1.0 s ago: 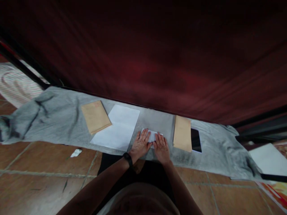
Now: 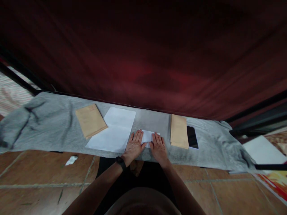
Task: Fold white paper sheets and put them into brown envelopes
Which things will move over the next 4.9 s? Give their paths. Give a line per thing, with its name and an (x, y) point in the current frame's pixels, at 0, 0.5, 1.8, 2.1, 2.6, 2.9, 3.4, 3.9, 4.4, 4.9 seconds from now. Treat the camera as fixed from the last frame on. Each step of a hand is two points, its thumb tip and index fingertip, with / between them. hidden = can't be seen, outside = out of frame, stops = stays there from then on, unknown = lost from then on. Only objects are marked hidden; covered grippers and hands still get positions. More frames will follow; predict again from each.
folded white paper: (148, 138) (149, 139) (147, 139) (149, 140) (151, 144) (152, 145) (151, 143) (152, 138) (154, 134) (152, 147)
left hand: (145, 143)/(143, 133) (145, 139)/(144, 131) (140, 133)/(144, 130) (139, 135)/(143, 133) (138, 140)/(145, 135) (138, 142)/(145, 137) (141, 139)/(140, 131) (145, 143)/(139, 132) (140, 136)/(141, 135) (146, 145)/(150, 141)
right hand: (151, 144)/(153, 135) (153, 144)/(155, 135) (153, 144)/(155, 135) (157, 142)/(161, 132) (160, 140)/(158, 140) (161, 141)/(160, 141) (161, 140)/(160, 140) (161, 140)/(159, 140) (162, 139)/(160, 137) (161, 146)/(156, 142)

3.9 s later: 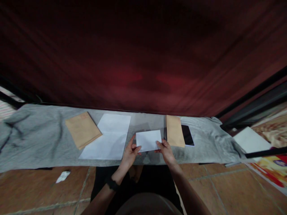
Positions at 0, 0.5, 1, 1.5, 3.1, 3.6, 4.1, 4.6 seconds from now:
folded white paper: (149, 140) (150, 136) (150, 149) (150, 149) (151, 141) (148, 140) (152, 137) (152, 137)
brown envelope: (83, 129) (83, 129) (83, 129) (83, 129) (83, 129) (94, 136) (131, 142) (135, 151)
left hand: (142, 146)/(135, 136) (137, 140)/(137, 138) (143, 149)/(147, 144) (146, 155)/(145, 143) (86, 144)/(93, 139) (108, 145)/(109, 146) (141, 167)/(145, 148) (141, 166)/(149, 144)
right hand: (157, 142)/(156, 142) (158, 140)/(156, 138) (158, 147)/(153, 145) (161, 150)/(154, 144) (158, 144)/(158, 145) (149, 143)/(150, 138) (146, 150)/(144, 145) (150, 152)/(147, 148)

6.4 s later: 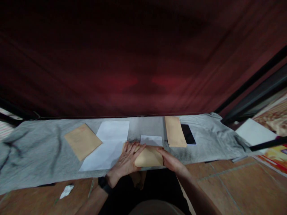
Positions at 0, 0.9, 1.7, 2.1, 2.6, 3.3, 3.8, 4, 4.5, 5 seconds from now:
brown envelope: (143, 156) (122, 156) (124, 154) (135, 151) (137, 149) (147, 136) (143, 140) (142, 139) (142, 138) (142, 141)
left hand: (140, 166)/(144, 145) (120, 166)/(119, 147) (123, 163)/(122, 145) (134, 162)/(134, 142) (135, 160)/(137, 141) (147, 157)/(154, 146) (142, 161)/(148, 155) (142, 158)/(147, 153) (145, 153)/(147, 145) (148, 132)/(149, 126)
right hand: (158, 147)/(155, 148) (162, 141)/(162, 143) (160, 143)/(160, 145) (152, 145)/(149, 148) (154, 148)/(153, 147) (152, 150)/(152, 149) (159, 158)/(155, 153) (154, 156)/(151, 154) (145, 165)/(145, 153) (145, 163)/(144, 151)

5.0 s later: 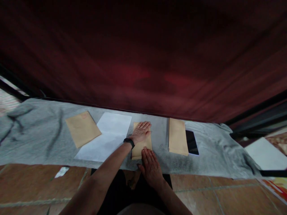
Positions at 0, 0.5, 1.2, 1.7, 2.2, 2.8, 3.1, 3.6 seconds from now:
left hand: (149, 132)/(151, 125) (147, 146)/(150, 138) (144, 173)/(144, 156) (139, 171)/(140, 155) (135, 171)/(138, 156) (151, 150)/(150, 139) (148, 135)/(147, 128) (146, 148)/(147, 138)
right hand: (141, 165)/(142, 152) (142, 166)/(142, 154) (146, 160)/(143, 149) (147, 164)/(146, 152) (140, 175)/(139, 161) (145, 171)/(145, 159) stops

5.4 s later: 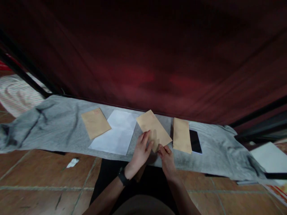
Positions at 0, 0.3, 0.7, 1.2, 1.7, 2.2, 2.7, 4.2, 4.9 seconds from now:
brown envelope: (154, 130) (151, 134) (149, 134) (150, 136) (151, 138) (149, 135) (149, 135) (150, 134) (158, 137)
left hand: (152, 142)/(150, 132) (155, 147)/(157, 139) (156, 148)/(158, 140) (152, 137)/(156, 132) (151, 128)/(152, 123) (153, 151)/(157, 143) (148, 156)/(156, 151) (138, 153)/(145, 148) (141, 154)/(152, 150)
right hand: (160, 146)/(157, 148) (157, 148)/(151, 149) (158, 149)/(155, 149) (154, 158)/(153, 148) (153, 159)/(152, 149) (156, 158)/(156, 148) (157, 158)/(157, 148) (164, 153)/(155, 145) (162, 150)/(160, 151)

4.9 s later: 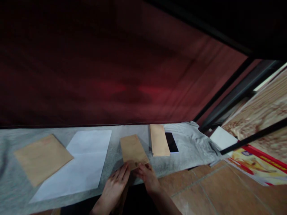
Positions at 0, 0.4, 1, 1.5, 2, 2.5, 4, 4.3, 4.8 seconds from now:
brown envelope: (134, 152) (156, 136) (159, 140) stops
flat white paper sheet: (81, 163) (81, 163) (80, 163) (84, 161) (87, 162) (117, 157) (120, 157) stops
left hand: (118, 179)/(130, 169) (118, 180)/(126, 171) (105, 182)/(107, 172) (100, 188)/(94, 176) (95, 186)/(106, 173) (132, 181)/(138, 171) (122, 141)/(120, 135) (113, 142)/(111, 135) (113, 142)/(110, 135)
right hand: (140, 166)/(139, 166) (158, 152)/(160, 156) (163, 151)/(161, 155) (156, 159)/(154, 161) (149, 162)/(148, 163) (136, 162)/(136, 159) (125, 152)/(125, 143) (132, 143)/(134, 136) (123, 141)/(125, 134)

